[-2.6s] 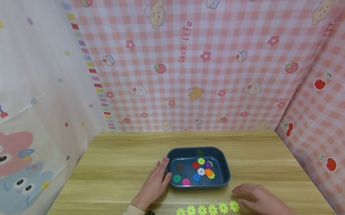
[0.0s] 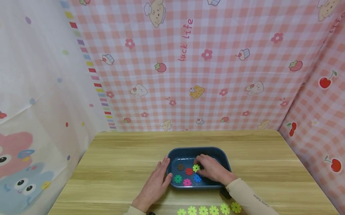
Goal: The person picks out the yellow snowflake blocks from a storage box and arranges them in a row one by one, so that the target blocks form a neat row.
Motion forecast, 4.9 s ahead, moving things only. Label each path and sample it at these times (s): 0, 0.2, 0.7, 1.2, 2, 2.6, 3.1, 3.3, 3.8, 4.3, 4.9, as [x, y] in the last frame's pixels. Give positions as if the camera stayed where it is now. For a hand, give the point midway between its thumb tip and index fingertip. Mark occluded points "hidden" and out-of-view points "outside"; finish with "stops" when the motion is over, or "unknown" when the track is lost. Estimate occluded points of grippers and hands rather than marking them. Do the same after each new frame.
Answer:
yellow snowflake block: [196, 168] [197, 168] [197, 169] [202, 165] [223, 172] [239, 185] [245, 202] [244, 204] stops
right hand: [194, 166] [194, 166] [194, 166] [199, 164] [219, 169] [235, 183] [241, 199] [240, 201] [239, 198] [211, 167] [199, 162]

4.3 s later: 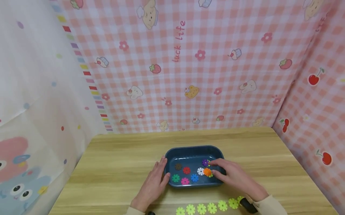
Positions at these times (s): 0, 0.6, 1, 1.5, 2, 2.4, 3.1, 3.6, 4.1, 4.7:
yellow snowflake block: [208, 162] [206, 163] [205, 163] [200, 164] [196, 165] [196, 166] [196, 164] [203, 161] [215, 166] [232, 177]
purple snowflake block: [205, 162] [202, 162] [200, 162] [195, 165] [189, 166] stops
right hand: [208, 165] [196, 161] [194, 160] [193, 163] [193, 162] [193, 164] [192, 164] [199, 160] [211, 165] [227, 175]

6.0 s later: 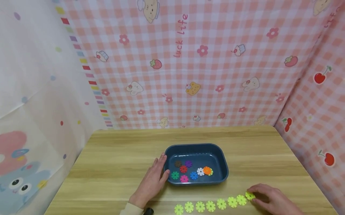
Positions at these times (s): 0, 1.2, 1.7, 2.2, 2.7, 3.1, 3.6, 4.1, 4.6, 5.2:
yellow snowflake block: [210, 172] [210, 172] [209, 171] [208, 170] [207, 169] [206, 167] [205, 168] [199, 169] stops
orange snowflake block: [207, 170] [207, 170] [206, 170] [198, 168] [196, 166] [196, 166] [196, 166] [196, 166] [192, 169] [192, 168]
white snowflake block: [201, 171] [201, 171] [201, 171] [201, 171] [201, 171] [201, 171] [198, 172] [192, 172] stops
right hand: [245, 193] [216, 167] [199, 168] [193, 167] [198, 166] [196, 165] [198, 166] [199, 166] [194, 167] [195, 166]

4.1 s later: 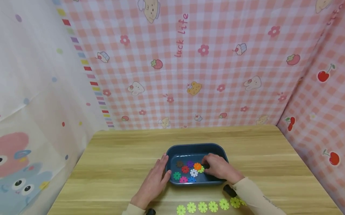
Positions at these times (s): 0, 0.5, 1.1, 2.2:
yellow snowflake block: [201, 169] [200, 169] [201, 167] [220, 165]
right hand: [201, 166] [196, 167] [197, 166] [214, 163]

